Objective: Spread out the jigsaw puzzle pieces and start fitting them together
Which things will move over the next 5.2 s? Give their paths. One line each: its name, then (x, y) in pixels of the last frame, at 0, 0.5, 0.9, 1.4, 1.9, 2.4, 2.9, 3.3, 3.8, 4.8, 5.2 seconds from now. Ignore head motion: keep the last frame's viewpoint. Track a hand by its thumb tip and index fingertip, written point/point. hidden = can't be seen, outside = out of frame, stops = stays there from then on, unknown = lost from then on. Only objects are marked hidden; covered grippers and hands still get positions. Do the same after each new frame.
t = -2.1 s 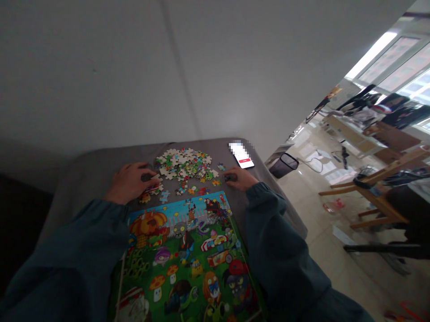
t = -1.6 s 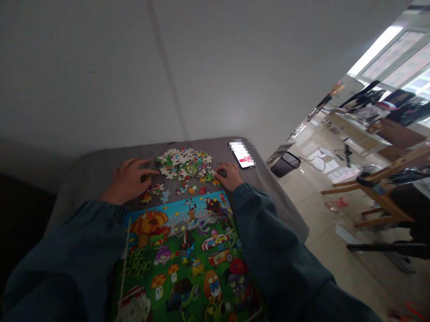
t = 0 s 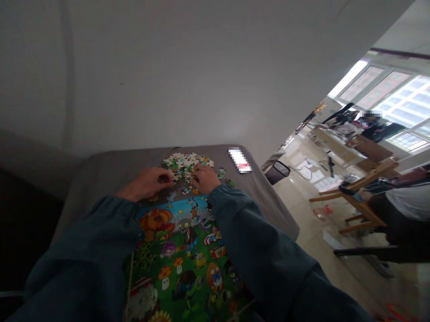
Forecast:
left hand: (173, 187)/(170, 186) (177, 178)/(177, 173) (175, 176)/(178, 176) (175, 179)/(176, 182) (177, 182)/(178, 181) (177, 179)/(179, 180) (171, 175)/(170, 176) (181, 188)/(179, 184) (176, 183)/(177, 179) (181, 179)/(186, 171) (181, 179)/(189, 171)
right hand: (192, 179)/(191, 178) (200, 180)/(200, 182) (186, 188)/(187, 182) (187, 183)/(188, 183) (202, 189)/(196, 188) (202, 178)/(198, 173) (198, 174)/(198, 174) (209, 173)/(205, 173) (198, 177)/(200, 171) (199, 197)/(206, 193) (196, 183)/(195, 176)

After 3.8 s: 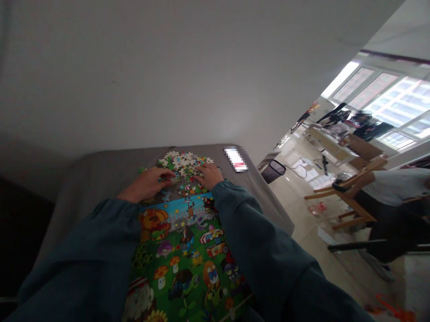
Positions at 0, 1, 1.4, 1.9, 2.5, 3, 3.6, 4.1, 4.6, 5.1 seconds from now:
left hand: (171, 182)/(173, 178) (177, 179)/(182, 171) (176, 179)/(184, 170) (178, 184)/(181, 180) (164, 179)/(166, 178) (176, 183)/(174, 177) (177, 186)/(173, 185) (174, 185)/(177, 174) (175, 186)/(176, 187) (177, 186)/(177, 187)
right hand: (194, 176)/(195, 170) (195, 196)/(202, 192) (192, 182)/(190, 176) (192, 185)/(191, 177) (188, 197)/(188, 183) (194, 181)/(194, 179) (202, 176)/(204, 172) (203, 180)/(202, 178) (204, 180)/(204, 179) (204, 192)/(202, 185)

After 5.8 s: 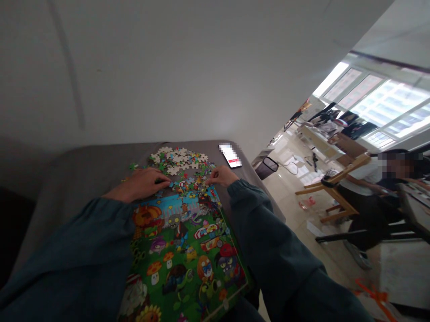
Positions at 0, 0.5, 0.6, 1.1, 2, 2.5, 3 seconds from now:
left hand: (170, 183)/(170, 184) (175, 180)/(178, 175) (176, 182)/(180, 174) (171, 181)/(177, 177) (175, 180)/(182, 175) (174, 180)/(176, 178) (174, 175)/(173, 179)
right hand: (204, 183)/(212, 181) (195, 169)/(193, 162) (194, 168)/(192, 162) (185, 172)/(185, 170) (184, 166)/(179, 159) (187, 169)/(186, 168) (183, 168)/(184, 169)

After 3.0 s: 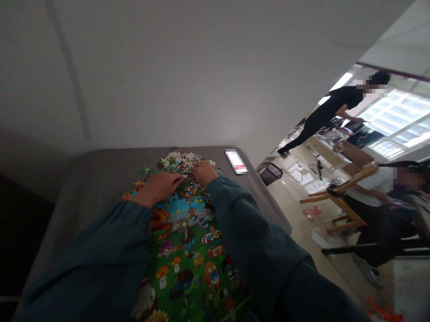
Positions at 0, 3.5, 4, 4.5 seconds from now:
pile of jigsaw puzzle pieces: (185, 169) (183, 179) (179, 181) (173, 180)
left hand: (183, 179)/(181, 182) (170, 188)/(167, 184) (170, 192)/(169, 190) (162, 179)/(153, 184)
right hand: (191, 172)/(192, 173) (179, 171)/(180, 172) (166, 168)/(165, 163) (163, 172)/(165, 164)

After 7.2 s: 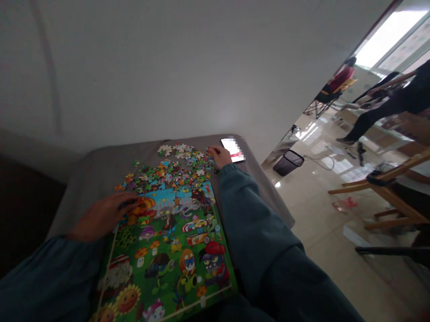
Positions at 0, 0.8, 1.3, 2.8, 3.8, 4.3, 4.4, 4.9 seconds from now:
left hand: (134, 204)/(140, 200) (125, 189)/(134, 185) (136, 211)/(140, 211) (171, 161)/(169, 165) unknown
right hand: (209, 150)/(206, 151) (212, 162)/(211, 159) (214, 159)/(211, 157) (200, 169)/(197, 162) (198, 173)/(197, 168) stops

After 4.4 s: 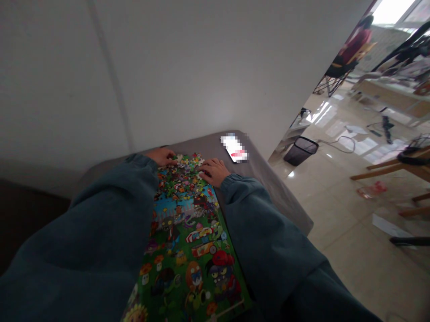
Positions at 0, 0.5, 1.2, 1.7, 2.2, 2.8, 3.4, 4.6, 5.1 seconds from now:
left hand: (179, 163)/(174, 163) (170, 167)/(168, 167) (170, 194)/(170, 191) (161, 188)/(163, 184) (163, 177)/(164, 173) (171, 175)/(168, 175) (165, 173)/(172, 173) (180, 183)/(178, 177) (175, 192)/(174, 186)
right hand: (200, 175)/(197, 171) (200, 175)/(197, 171) (201, 175)/(198, 171) (201, 175)/(198, 171) (201, 174)/(199, 169) (201, 174)/(198, 169) (201, 174)/(197, 169) (206, 165)/(204, 164) (205, 168)/(206, 167)

